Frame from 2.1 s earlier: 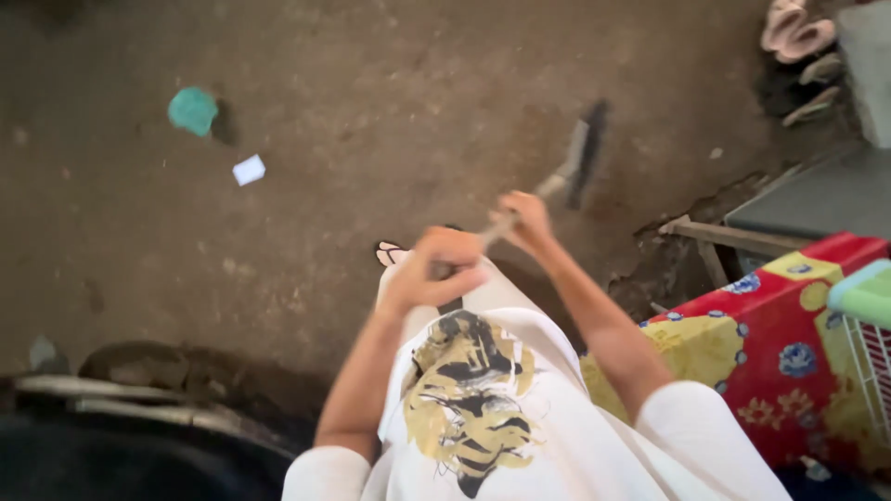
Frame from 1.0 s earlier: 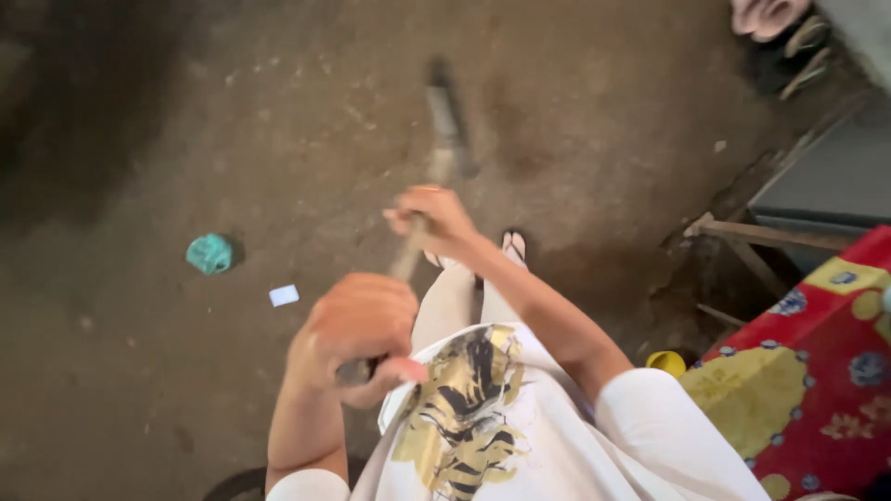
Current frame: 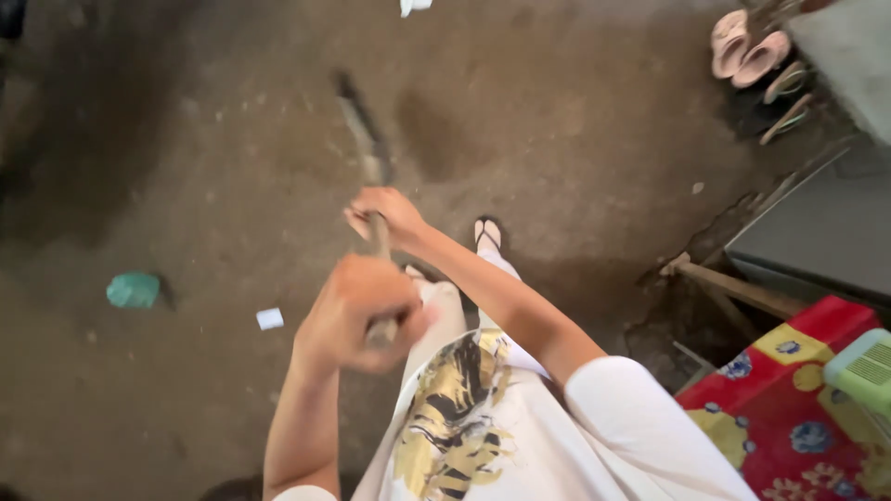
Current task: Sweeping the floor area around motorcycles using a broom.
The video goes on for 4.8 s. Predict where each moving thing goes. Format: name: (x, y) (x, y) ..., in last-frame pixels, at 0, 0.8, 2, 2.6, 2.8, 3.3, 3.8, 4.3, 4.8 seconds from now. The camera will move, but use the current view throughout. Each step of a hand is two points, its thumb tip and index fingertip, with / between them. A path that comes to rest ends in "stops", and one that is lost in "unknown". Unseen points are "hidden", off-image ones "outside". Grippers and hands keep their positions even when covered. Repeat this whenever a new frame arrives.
broom with wooden handle: (377, 202) (434, 162) outside outside outside outside outside outside outside
left hand: (422, 308)/(397, 322) (513, 220)/(494, 225) outside outside outside outside outside unknown
right hand: (351, 214)/(369, 220) (403, 176)/(413, 176) outside outside outside outside outside outside outside

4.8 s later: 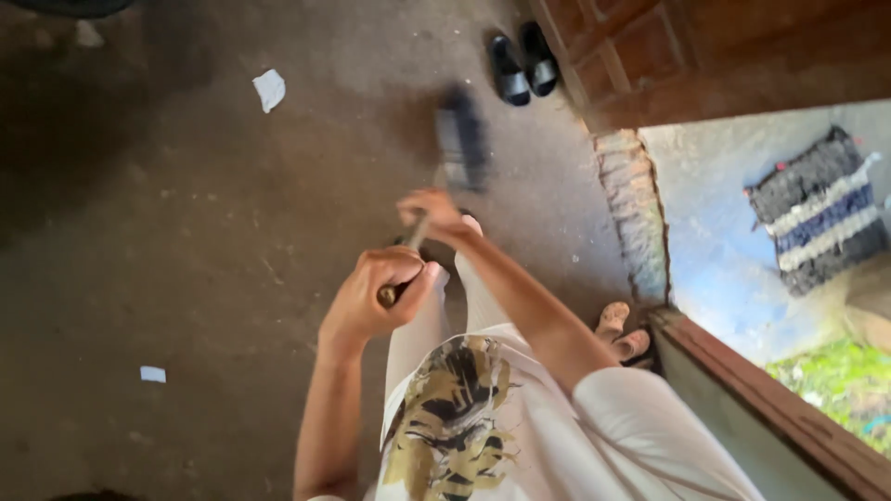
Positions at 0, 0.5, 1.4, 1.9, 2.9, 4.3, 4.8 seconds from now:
broom with wooden handle: (429, 212) (282, 91) outside outside outside outside outside
left hand: (435, 265)/(406, 284) (241, 165)/(199, 182) outside outside outside unknown
right hand: (405, 213)/(404, 212) (291, 110)/(287, 104) outside outside outside outside outside

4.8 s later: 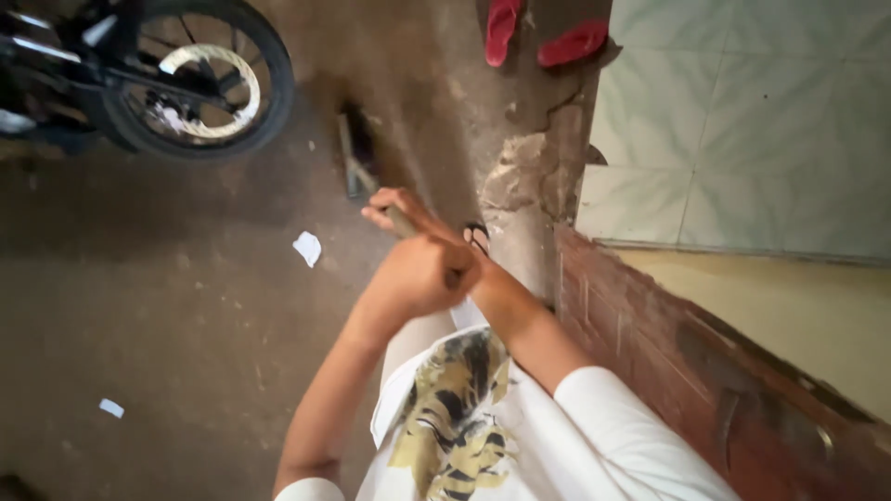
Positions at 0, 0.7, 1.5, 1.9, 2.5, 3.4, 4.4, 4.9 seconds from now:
broom with wooden handle: (394, 213) (382, 67) outside outside outside outside outside outside
red flip-flop: (501, 29) (501, 29) outside outside outside outside outside outside
left hand: (468, 265)/(447, 278) (333, 35)/(301, 59) outside outside outside outside outside outside
right hand: (368, 210)/(379, 197) (388, 91)/(397, 102) outside outside outside outside outside outside

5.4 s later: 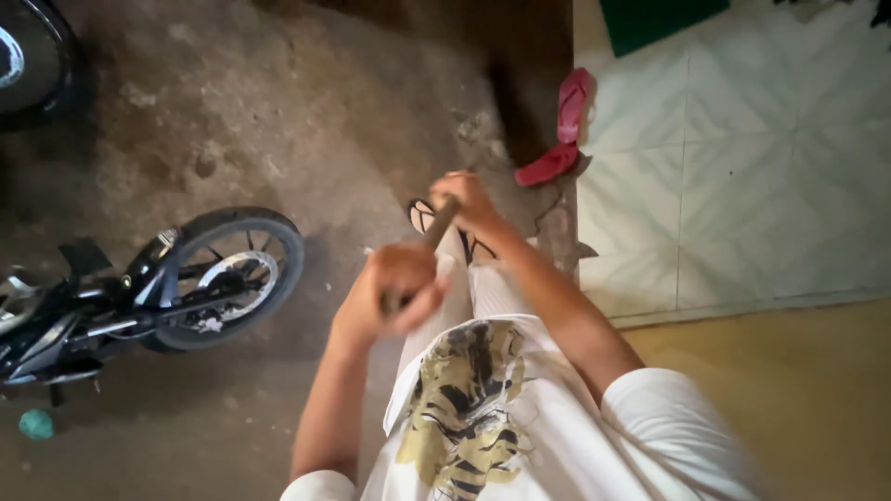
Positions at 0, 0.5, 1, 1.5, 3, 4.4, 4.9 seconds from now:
broom with wooden handle: (450, 209) (262, 159) outside outside (200, 252) (186, 478) (174, 179)
left hand: (443, 282)/(403, 300) (313, 200)/(299, 207) outside outside (118, 316)/(126, 349) outside (52, 238)/(67, 261)
right hand: (434, 202)/(444, 204) (259, 166)/(272, 161) outside outside (246, 238)/(243, 236) (234, 451)/(244, 443) (235, 163)/(244, 155)

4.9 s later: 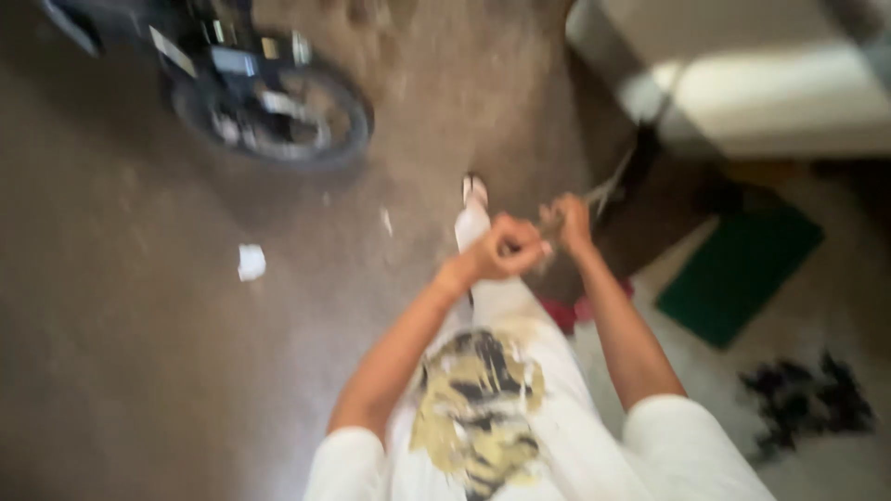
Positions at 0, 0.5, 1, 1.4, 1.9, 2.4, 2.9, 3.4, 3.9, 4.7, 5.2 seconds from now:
broom with wooden handle: (560, 225) outside outside outside outside outside outside hidden hidden outside hidden
left hand: (545, 246)/(515, 253) outside outside outside outside outside outside unknown
right hand: (544, 208)/(556, 213) outside outside outside outside outside outside outside outside outside outside

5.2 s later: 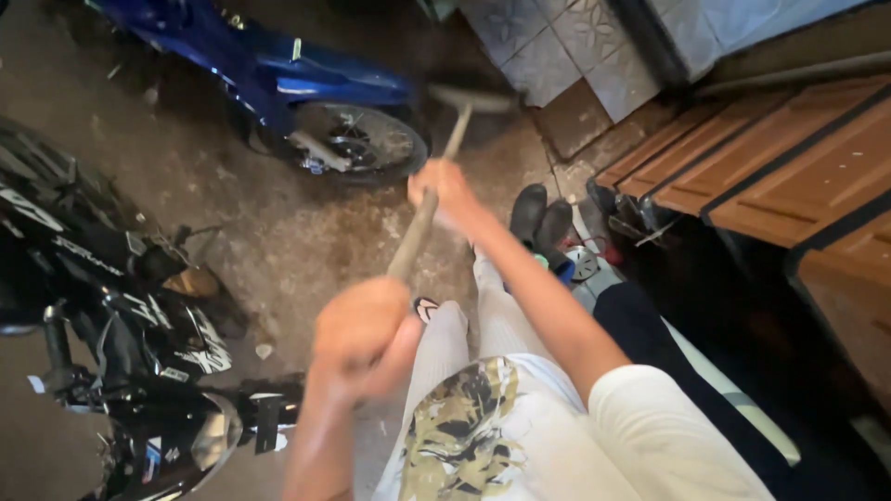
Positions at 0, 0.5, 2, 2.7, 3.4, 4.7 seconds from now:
broom with wooden handle: (430, 199) (391, 364) outside outside outside outside
left hand: (418, 318)/(393, 345) (361, 485)/outside outside outside outside outside
right hand: (411, 188)/(425, 195) (397, 337)/(400, 336) outside (248, 485)/(259, 488) (51, 423)/(67, 419) outside

